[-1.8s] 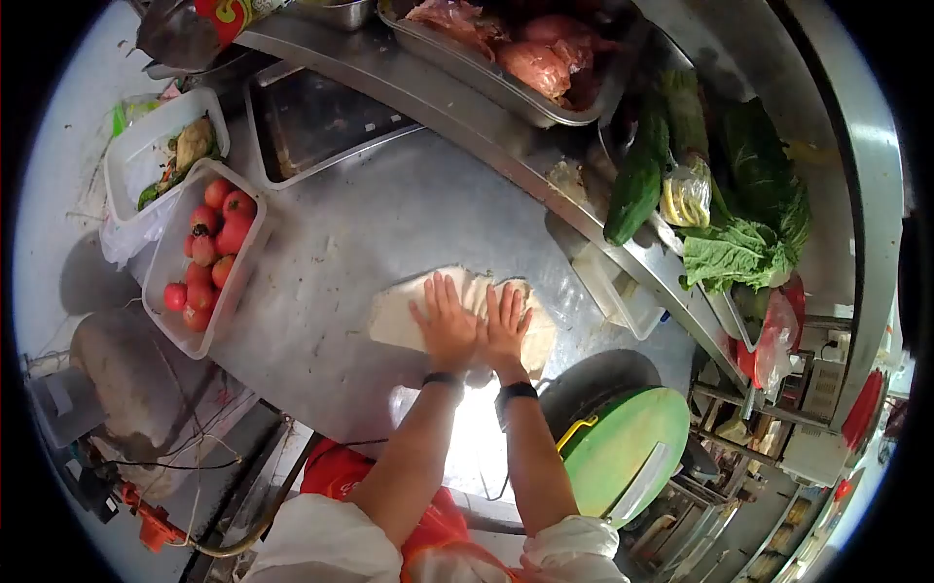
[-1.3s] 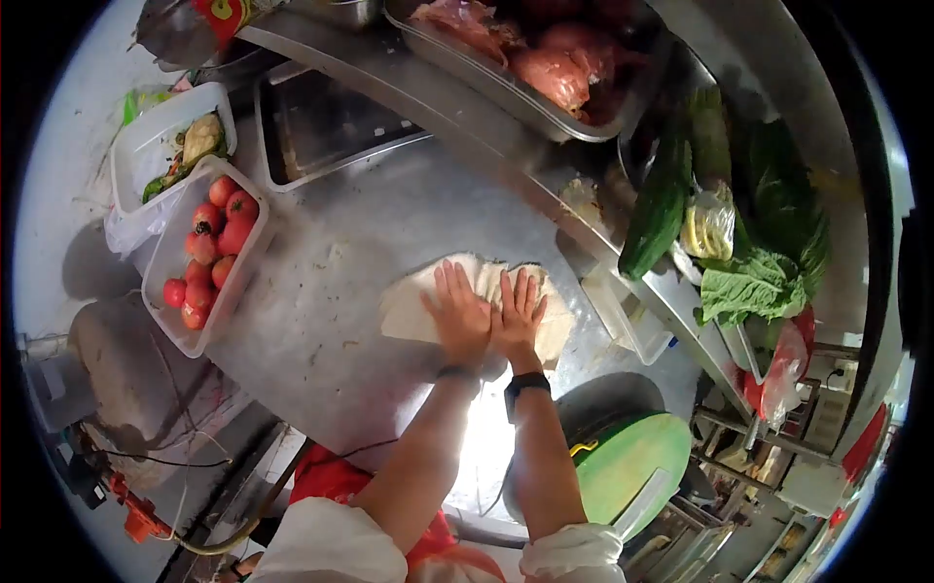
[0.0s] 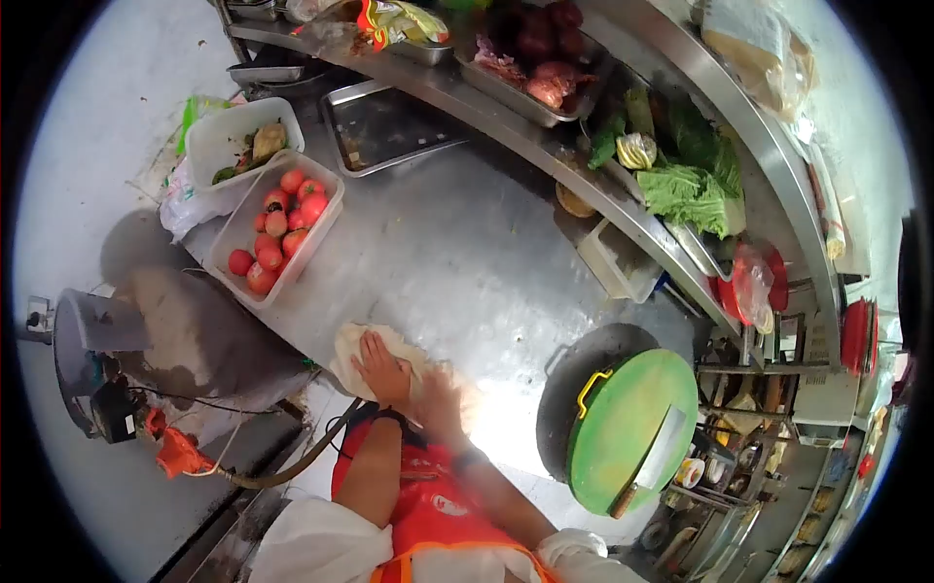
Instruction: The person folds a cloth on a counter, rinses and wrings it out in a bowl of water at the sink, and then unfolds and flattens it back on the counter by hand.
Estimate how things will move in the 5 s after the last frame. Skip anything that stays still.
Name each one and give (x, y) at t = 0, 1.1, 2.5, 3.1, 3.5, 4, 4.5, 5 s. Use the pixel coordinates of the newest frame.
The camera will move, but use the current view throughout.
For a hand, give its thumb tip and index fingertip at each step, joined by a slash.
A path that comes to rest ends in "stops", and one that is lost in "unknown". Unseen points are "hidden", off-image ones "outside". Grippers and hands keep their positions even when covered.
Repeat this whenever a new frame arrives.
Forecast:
cream cleaning cloth: (403, 373) (408, 253) (491, 401) (505, 417) (505, 415) (501, 416) (496, 419) (505, 425)
left hand: (396, 360)/(374, 335) (409, 230)/(384, 214) (504, 429)/(520, 410) (510, 443)/(522, 423) (515, 444)/(527, 423) (513, 443)/(523, 423) (505, 447)/(516, 425) (516, 457)/(535, 441)
right hand: (413, 402)/(425, 373) (426, 270)/(428, 242) (483, 455)/(504, 434) (508, 460)/(520, 438) (506, 454)/(516, 435) (506, 454)/(516, 435) (505, 451)/(514, 438) (512, 468)/(519, 457)

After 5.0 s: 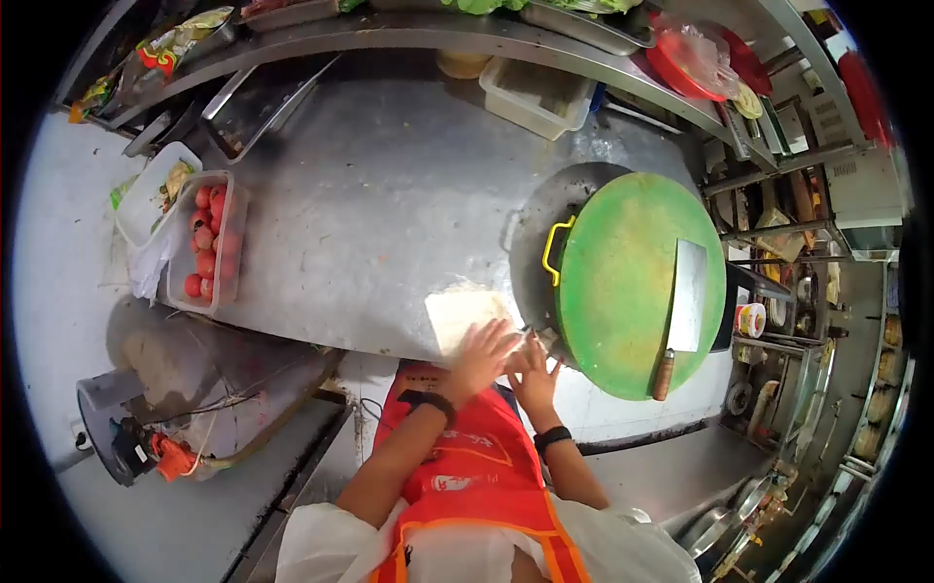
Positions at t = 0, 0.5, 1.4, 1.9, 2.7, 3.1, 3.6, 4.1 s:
cream cleaning cloth: (479, 325) (399, 294) (411, 317) (414, 301) (408, 221) (412, 201) (412, 193) (424, 320)
left hand: (503, 358)/(515, 332) (390, 310)/(369, 277) (417, 315)/(406, 299) (400, 305)/(398, 315) (409, 219)/(411, 231) (411, 199)/(414, 201) (406, 205)/(406, 210) (423, 341)/(420, 348)
right hand: (509, 372)/(513, 357) (414, 310)/(408, 277) (461, 337)/(458, 330) (429, 298)/(429, 303) (415, 220)/(409, 222) (414, 188)/(410, 192) (417, 185)/(410, 191) (430, 327)/(428, 336)

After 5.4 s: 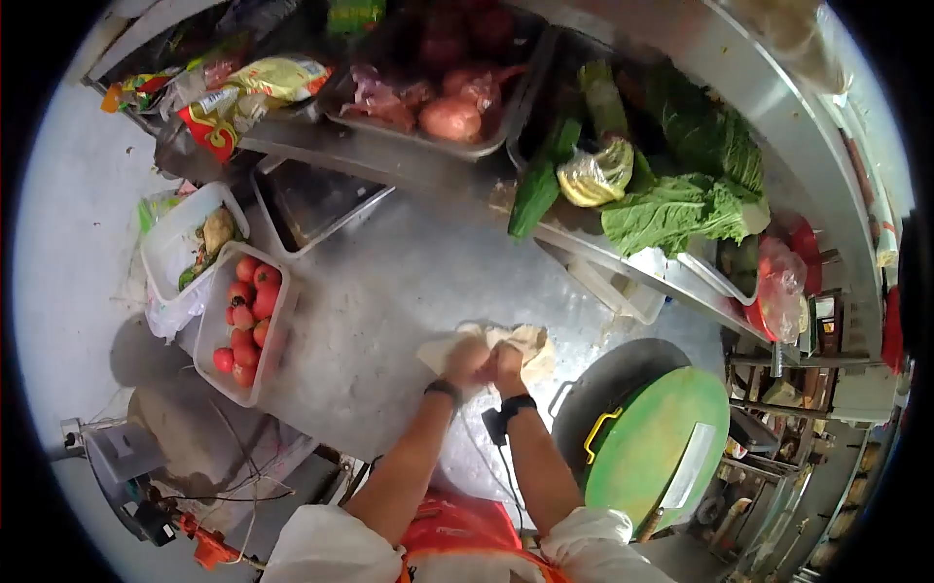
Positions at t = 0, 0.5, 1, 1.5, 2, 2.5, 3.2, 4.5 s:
cream cleaning cloth: (489, 353) (479, 381) (463, 444) (480, 454) (456, 447) (448, 444) (450, 418) (414, 418)
left hand: (486, 345)/(488, 352) (474, 406)/(469, 417) (461, 476)/(454, 479) (472, 475)/(474, 464) (421, 450)/(426, 422) (429, 456)/(412, 425) (472, 453)/(440, 403) (440, 416)/(425, 405)
right hand: (497, 346)/(493, 354) (480, 397)/(483, 400) (467, 463)/(469, 462) (485, 489)/(492, 480) (497, 485)/(503, 471) (530, 473)/(554, 458) (480, 453)/(486, 418) (435, 390)/(443, 386)

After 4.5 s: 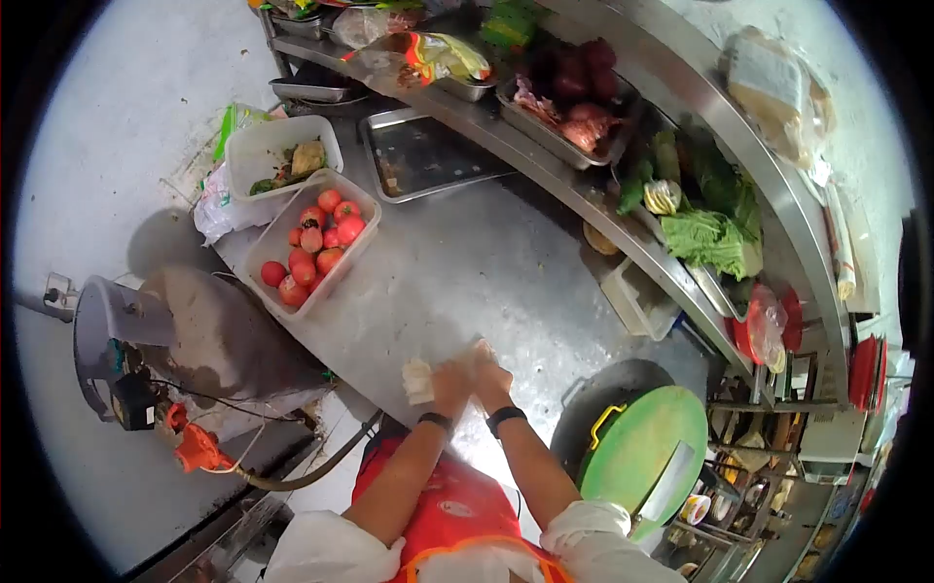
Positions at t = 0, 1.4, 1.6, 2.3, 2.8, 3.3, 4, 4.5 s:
cream cleaning cloth: (448, 376) (456, 380) (451, 387) (454, 356) (449, 314) (448, 315) (430, 347) (428, 338)
left hand: (471, 380)/(460, 367) (473, 403)/(476, 391) (464, 434)/(471, 414) (457, 388)/(446, 345) (459, 337)/(447, 299) (462, 350)/(445, 297) (448, 394)/(430, 340) (445, 374)/(430, 329)
right hand: (479, 351)/(482, 353) (481, 400)/(488, 389) (466, 440)/(471, 427) (476, 396)/(484, 381) (471, 348)/(486, 334) (479, 350)/(492, 328) (447, 379)/(465, 355) (440, 378)/(469, 351)

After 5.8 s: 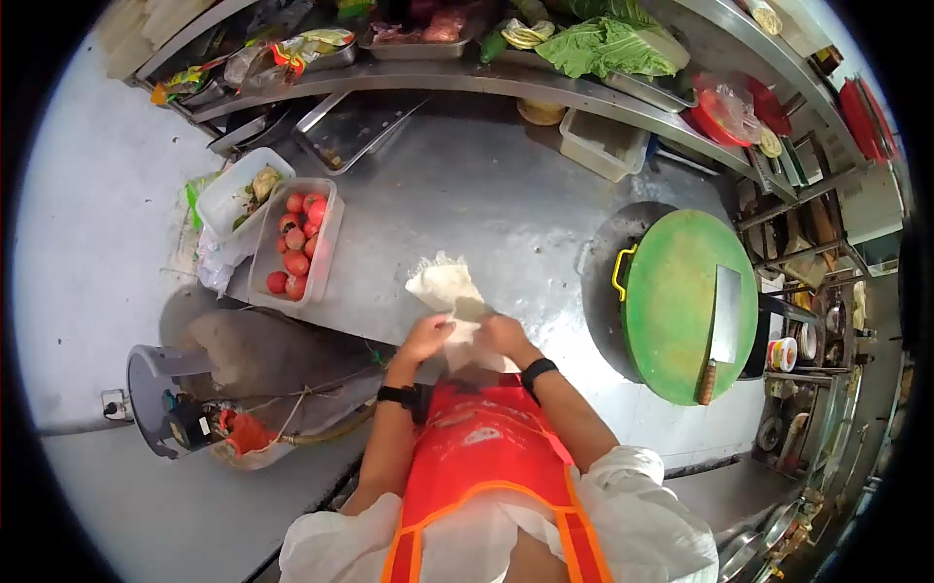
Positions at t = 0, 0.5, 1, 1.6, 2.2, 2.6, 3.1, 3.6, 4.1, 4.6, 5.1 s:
cream cleaning cloth: (454, 303) (500, 284) (508, 341) (508, 300) (486, 232) (487, 207) (481, 256) (469, 310) (460, 277) (456, 248) (462, 257)
left hand: (454, 326)/(451, 328) (464, 287)/(459, 281) (475, 319)/(468, 317) (505, 305)/(497, 286) (486, 232)/(476, 212) (487, 204)/(472, 186) (479, 258)/(466, 237) (458, 292)/(446, 277) (451, 255)/(440, 243) (445, 226)/(436, 213) (456, 270)/(448, 254)
right hand: (477, 333)/(477, 319) (542, 291)/(542, 288) (537, 333)/(536, 325) (511, 310)/(513, 296) (493, 236)/(496, 215) (491, 210)/(493, 191) (486, 265)/(488, 240) (469, 298)/(472, 296) (463, 264)/(469, 260) (460, 233)/(466, 231) (458, 258)/(457, 243)

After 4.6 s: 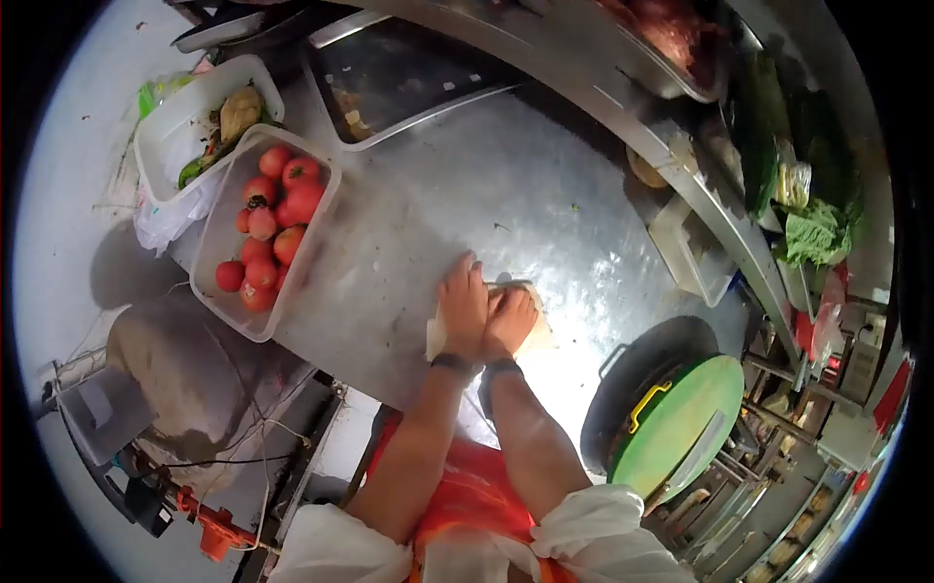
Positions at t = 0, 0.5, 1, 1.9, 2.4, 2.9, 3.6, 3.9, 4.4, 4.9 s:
cream cleaning cloth: (489, 321) (492, 335) (477, 403) (450, 288) (452, 377) (461, 403) (495, 296) (502, 269) (482, 367) (486, 333)
left hand: (486, 286)/(479, 265) (479, 346)/(477, 325) (467, 413)/(466, 389) (424, 306)/(417, 278) (447, 392)/(442, 363) (460, 409)/(456, 386) (492, 300)/(490, 268) (490, 272)/(491, 241) (485, 390)/(477, 377) (479, 311)/(479, 328)
right hand: (498, 296)/(507, 294) (487, 334)/(493, 315) (476, 418)/(485, 391) (431, 310)/(430, 278) (452, 403)/(450, 370) (460, 424)/(465, 398) (485, 311)/(499, 281) (490, 296)/(506, 257) (493, 382)/(493, 368) (499, 312)/(493, 315)

